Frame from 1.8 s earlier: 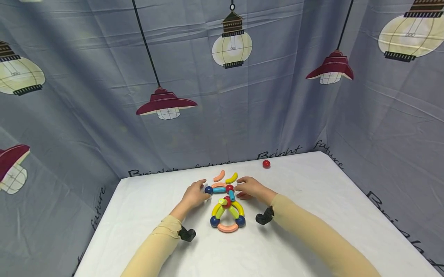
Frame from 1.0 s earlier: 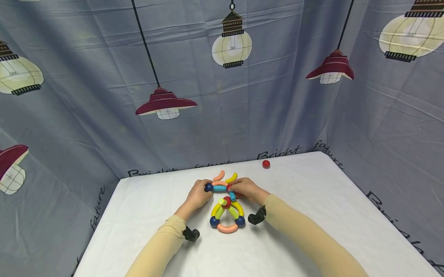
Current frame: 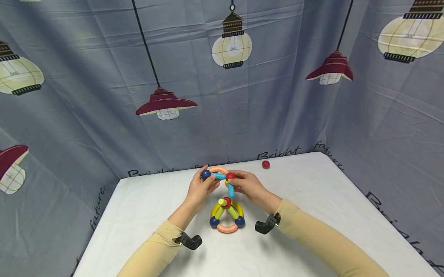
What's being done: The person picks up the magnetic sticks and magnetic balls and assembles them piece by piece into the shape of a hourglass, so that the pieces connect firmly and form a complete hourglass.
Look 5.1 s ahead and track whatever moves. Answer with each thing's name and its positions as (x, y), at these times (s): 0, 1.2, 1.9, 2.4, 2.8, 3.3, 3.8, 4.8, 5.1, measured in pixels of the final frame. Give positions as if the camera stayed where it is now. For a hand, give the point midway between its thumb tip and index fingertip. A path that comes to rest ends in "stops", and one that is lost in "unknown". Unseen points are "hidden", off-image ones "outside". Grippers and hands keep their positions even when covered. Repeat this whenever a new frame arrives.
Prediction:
magnetic assembly of two blue sticks, two balls and a pink arc: (219, 178) (220, 181) (221, 183) (221, 186) stops
left hand: (215, 171) (215, 175) (216, 178) (219, 183) (218, 178) (221, 177) (222, 176) (223, 181) (223, 181)

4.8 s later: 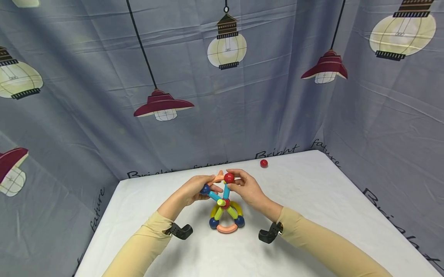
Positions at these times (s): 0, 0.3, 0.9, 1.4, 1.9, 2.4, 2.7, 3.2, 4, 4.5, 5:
magnetic assembly of two blue sticks, two balls and a pink arc: (218, 187) (218, 187) (218, 187) (218, 187) (218, 187) (217, 187) (215, 188) (211, 194) stops
left hand: (221, 180) (221, 180) (219, 181) (219, 181) (220, 181) (218, 181) (217, 183) (212, 191) stops
right hand: (231, 179) (232, 178) (251, 170) (267, 168) (255, 182) (237, 214) (235, 213) (234, 212) (239, 198) (267, 166) (267, 163)

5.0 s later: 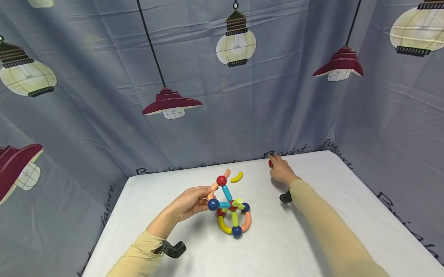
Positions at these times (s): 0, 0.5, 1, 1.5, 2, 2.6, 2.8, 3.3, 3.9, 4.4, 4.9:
red magnetic ball: (271, 164) (270, 174) (255, 183) (247, 201) (244, 200) (243, 196) stops
yellow curved magnetic stick: (238, 178) (238, 178) (238, 178) (238, 178) (238, 178) (238, 178) (238, 178) (238, 178) (235, 180) (236, 179) (246, 184)
right hand: (276, 163) (271, 174) (257, 185) (249, 201) (245, 200) (245, 196) (245, 197) (251, 178) (243, 183) (243, 185) (255, 186)

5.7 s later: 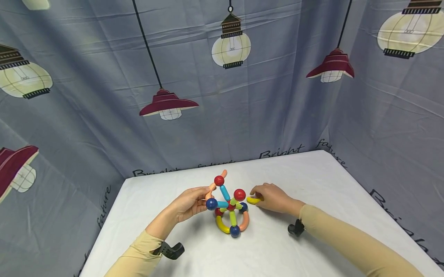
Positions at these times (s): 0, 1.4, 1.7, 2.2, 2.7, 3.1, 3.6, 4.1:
yellow curved magnetic stick: (254, 201) (256, 191) (254, 178) (250, 181) (249, 182) (239, 181) stops
right hand: (258, 201) (261, 193) (257, 178) (253, 181) (251, 181) (241, 178) unknown

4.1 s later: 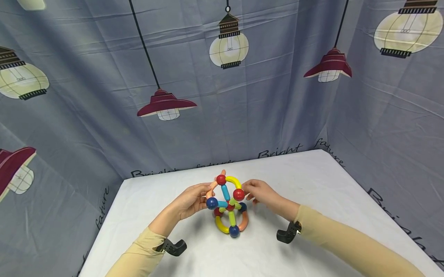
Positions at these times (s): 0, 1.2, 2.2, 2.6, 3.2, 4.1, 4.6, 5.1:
magnetic assembly of two blue sticks, two balls and a pink arc: (218, 193) (213, 194) (211, 195) (210, 197) (202, 202) stops
magnetic cone assembly with green sticks and ring base: (231, 218) (227, 217) (225, 217) (225, 216) (213, 214) stops
red magnetic ball: (239, 195) (234, 188) (232, 186) (230, 183) (209, 178) stops
yellow curved magnetic stick: (235, 181) (224, 178) (221, 178) (217, 179) (195, 182) stops
pink curved magnetic stick: (223, 172) (223, 172) (223, 172) (223, 172) (223, 172) (221, 176) (233, 189) (237, 194)
left hand: (218, 187) (213, 183) (213, 182) (210, 188) (196, 198) (195, 197) stops
right hand: (245, 189) (236, 202) (239, 223) (238, 216) (224, 204) (226, 186) (240, 196) (242, 193)

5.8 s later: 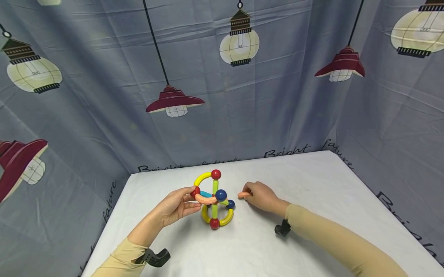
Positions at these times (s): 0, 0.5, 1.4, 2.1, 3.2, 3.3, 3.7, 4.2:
pink curved magnetic stick: (244, 195) (237, 185) (231, 186) (227, 183) stops
right hand: (247, 197) (239, 182) (232, 182) (229, 180) stops

